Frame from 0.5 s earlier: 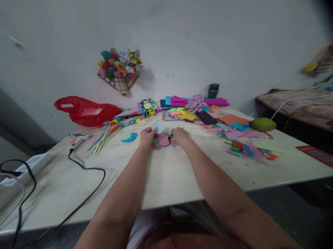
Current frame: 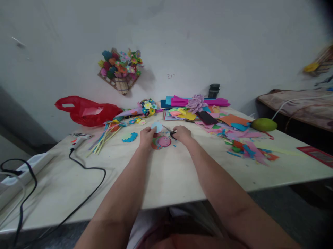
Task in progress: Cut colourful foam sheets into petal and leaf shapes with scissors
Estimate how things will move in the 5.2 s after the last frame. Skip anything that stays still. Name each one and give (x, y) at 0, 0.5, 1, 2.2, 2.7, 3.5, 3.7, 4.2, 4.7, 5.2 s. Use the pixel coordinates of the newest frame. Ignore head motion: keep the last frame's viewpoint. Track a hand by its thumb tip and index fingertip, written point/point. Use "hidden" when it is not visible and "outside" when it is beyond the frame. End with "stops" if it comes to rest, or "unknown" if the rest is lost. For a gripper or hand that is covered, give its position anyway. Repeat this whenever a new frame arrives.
light blue foam circles: (157, 127) (161, 129) (163, 131) (155, 126) (150, 124) stops
black-handled scissors: (170, 131) (173, 129) (170, 128) (170, 128) (163, 131) stops
left hand: (158, 127)/(157, 130) (162, 129)/(160, 132) (164, 130)/(161, 134) (158, 126)/(155, 128) (153, 124)/(150, 124) stops
right hand: (173, 135)/(172, 131) (166, 128)/(168, 126) (165, 129)/(168, 125) (164, 129)/(166, 129) (160, 132)/(162, 138) (158, 135)/(162, 139) stops

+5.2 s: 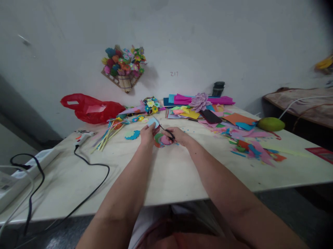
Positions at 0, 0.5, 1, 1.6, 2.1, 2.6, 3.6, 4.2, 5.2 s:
right hand: (161, 133)/(166, 136) (162, 133)/(166, 137) (162, 133)/(166, 137) (162, 132)/(166, 136) (162, 133)/(165, 136) (163, 130)/(164, 134) (161, 126)/(162, 132) (160, 126)/(163, 132) (159, 129)/(163, 133)

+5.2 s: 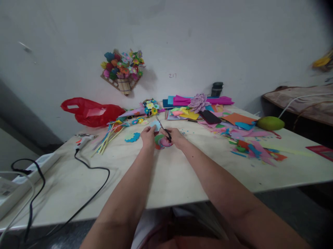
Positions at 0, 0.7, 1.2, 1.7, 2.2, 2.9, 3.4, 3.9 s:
light blue foam circles: (155, 126) (161, 129) (165, 133) (164, 133) (164, 132) (155, 127) stops
black-handled scissors: (164, 130) (174, 127) (172, 126) (172, 126) (172, 126) (169, 130) stops
left hand: (157, 125)/(153, 130) (161, 128)/(157, 131) (166, 134)/(163, 135) (167, 133)/(163, 134) (166, 131)/(163, 132) (159, 126)/(155, 128) stops
right hand: (159, 131)/(163, 134) (167, 127)/(169, 125) (167, 130)/(167, 125) (168, 131)/(168, 125) (167, 130)/(169, 125) (166, 131)/(167, 135) (165, 134)/(168, 138) (165, 134)/(167, 138)

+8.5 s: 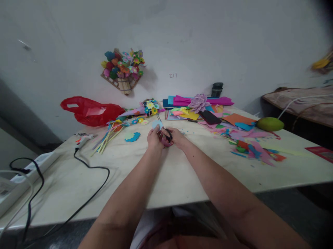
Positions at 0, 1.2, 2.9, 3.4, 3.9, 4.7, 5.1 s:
light blue foam circles: (157, 124) (156, 124) (157, 124) (157, 124) (156, 126) (165, 131) (166, 133)
black-handled scissors: (164, 129) (163, 130) (163, 130) (163, 130) (168, 128) (176, 124) (173, 125)
left hand: (159, 126)/(157, 128) (159, 125)/(159, 131) (161, 127)/(157, 133) (159, 126)/(156, 131) (158, 126)/(152, 131) (166, 132)/(161, 133) (167, 133)/(163, 134)

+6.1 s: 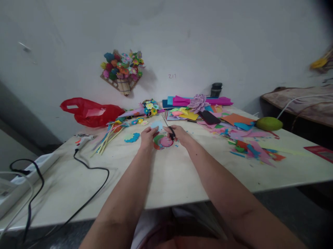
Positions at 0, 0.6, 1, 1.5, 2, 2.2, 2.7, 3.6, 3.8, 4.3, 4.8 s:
right hand: (162, 128)/(167, 131) (163, 133)/(166, 137) stops

